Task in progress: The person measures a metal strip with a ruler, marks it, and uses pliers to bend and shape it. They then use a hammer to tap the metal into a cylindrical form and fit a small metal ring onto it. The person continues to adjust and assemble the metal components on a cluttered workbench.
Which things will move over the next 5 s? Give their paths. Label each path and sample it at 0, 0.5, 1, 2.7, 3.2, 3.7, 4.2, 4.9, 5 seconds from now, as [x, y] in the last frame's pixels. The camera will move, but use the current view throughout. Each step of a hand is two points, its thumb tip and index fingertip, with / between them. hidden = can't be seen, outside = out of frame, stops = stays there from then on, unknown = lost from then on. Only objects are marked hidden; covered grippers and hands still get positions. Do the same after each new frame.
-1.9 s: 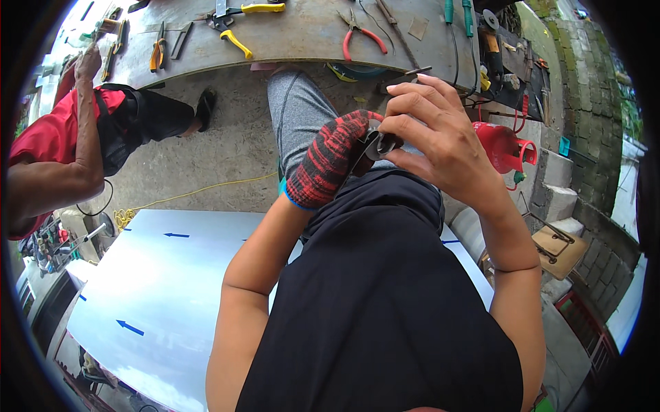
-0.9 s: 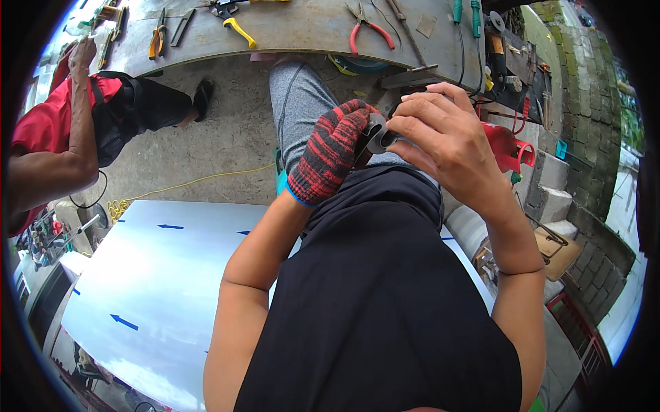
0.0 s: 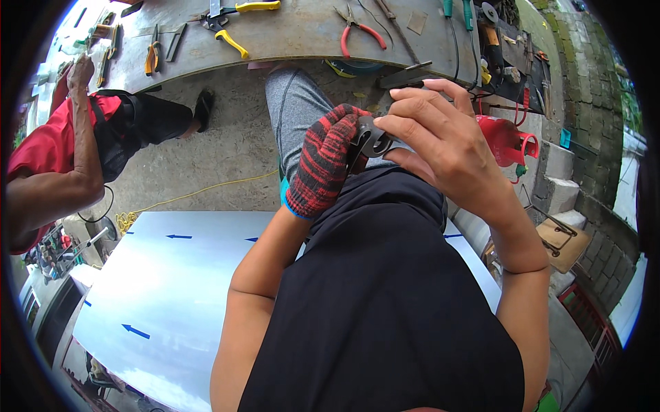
thin metal strip with curved sheet-metal piece: [370, 140] [364, 138] [365, 127] [380, 133] [365, 108] [361, 108] [355, 107] [347, 105] [348, 104]
left hand: [349, 120]/[366, 118] [351, 120]/[367, 116] [362, 148]/[370, 106] [370, 132]/[379, 118] [346, 96]/[362, 86] [340, 97]/[353, 84] [334, 101]/[342, 84] [326, 103]/[338, 88] [328, 104]/[339, 90]
right hand: [396, 154]/[389, 128] [397, 149]/[392, 131] [387, 127]/[382, 104] [388, 75]/[386, 74] [415, 63]/[402, 32] [417, 96]/[407, 65] [414, 103]/[406, 76] [417, 112]/[409, 89] [417, 111]/[410, 90]

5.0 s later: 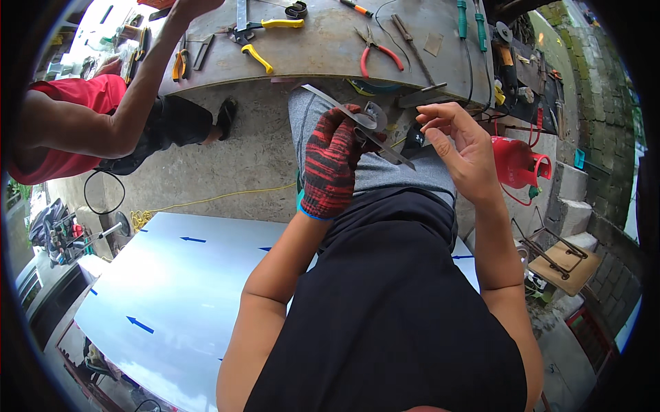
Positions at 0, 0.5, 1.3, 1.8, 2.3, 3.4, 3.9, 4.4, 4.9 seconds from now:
thin metal strip with curved sheet-metal piece: [365, 123] [369, 122] [384, 130] [376, 127] [366, 124] [384, 103] [385, 104] [366, 97] [346, 105]
left hand: [347, 122]/[357, 109] [353, 124]/[360, 112] [367, 133]/[369, 117] [356, 126]/[366, 113] [366, 130]/[361, 108] [385, 111]/[379, 93] [385, 110]/[380, 91] [365, 105]/[361, 89] [350, 109]/[346, 98]
right hand: [429, 132]/[422, 111] [428, 133]/[422, 122] [417, 130]/[412, 119] [422, 131]/[417, 119] [425, 139]/[420, 125] [443, 151]/[440, 141] [435, 155]/[434, 145] [425, 153]/[422, 142] [377, 51]/outside

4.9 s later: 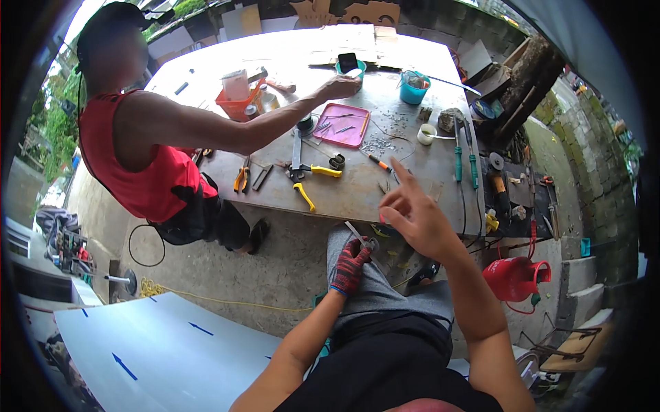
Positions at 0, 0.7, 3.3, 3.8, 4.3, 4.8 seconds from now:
thin metal strip with curved sheet-metal piece: [366, 244] [366, 244] hidden hidden hidden [203, 202]
left hand: [369, 247]/[366, 238] [366, 247]/[365, 237] [88, 236]/[99, 176] [120, 245]/[125, 188] [111, 221]/[121, 159] [193, 205]/[210, 164]
right hand: [389, 209]/[396, 160] [387, 171]/[401, 137] unknown

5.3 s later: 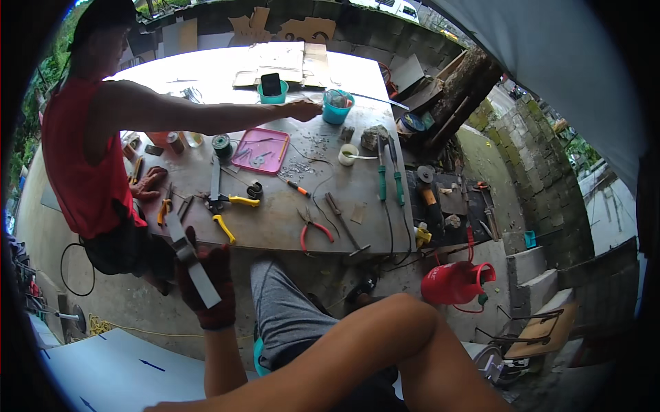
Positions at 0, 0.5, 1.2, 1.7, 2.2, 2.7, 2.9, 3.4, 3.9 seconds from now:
thin metal strip with curved sheet-metal piece: [188, 257] [241, 246] [320, 249] [340, 252] [284, 248] [273, 253] [272, 253] [269, 253] [260, 261]
small T-shaped hammer with rusty handle: [345, 224] [345, 224] [345, 224] [345, 224] [345, 224] [345, 224] [343, 218] [330, 220] [331, 221]
left hand: [179, 260]/[192, 225] [228, 253]/[243, 227] [324, 258]/[316, 237] [342, 259]/[337, 244] [283, 250]/[279, 241] [272, 255]/[268, 247] [272, 254]/[266, 247] [267, 254]/[266, 248] [257, 262]/[254, 255]

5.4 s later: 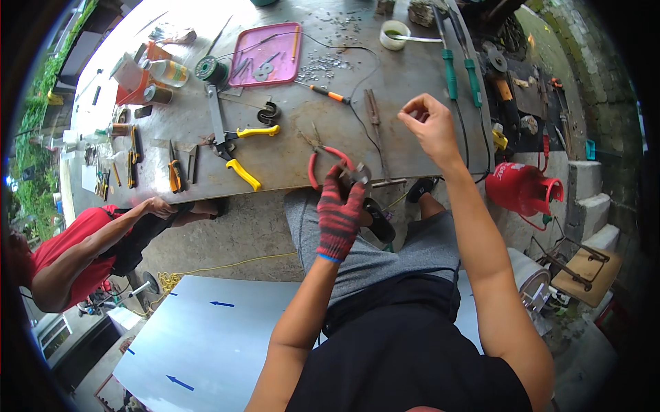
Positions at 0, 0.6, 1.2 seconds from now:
thin metal strip with curved sheet-metal piece: [357, 175] [420, 157] [408, 157]
left hand: [361, 184]/[343, 161] [423, 167]/[400, 134] [396, 159]/[389, 140]
right hand: [402, 115]/[405, 112] [441, 166]/[445, 161] [433, 168]/[438, 162]

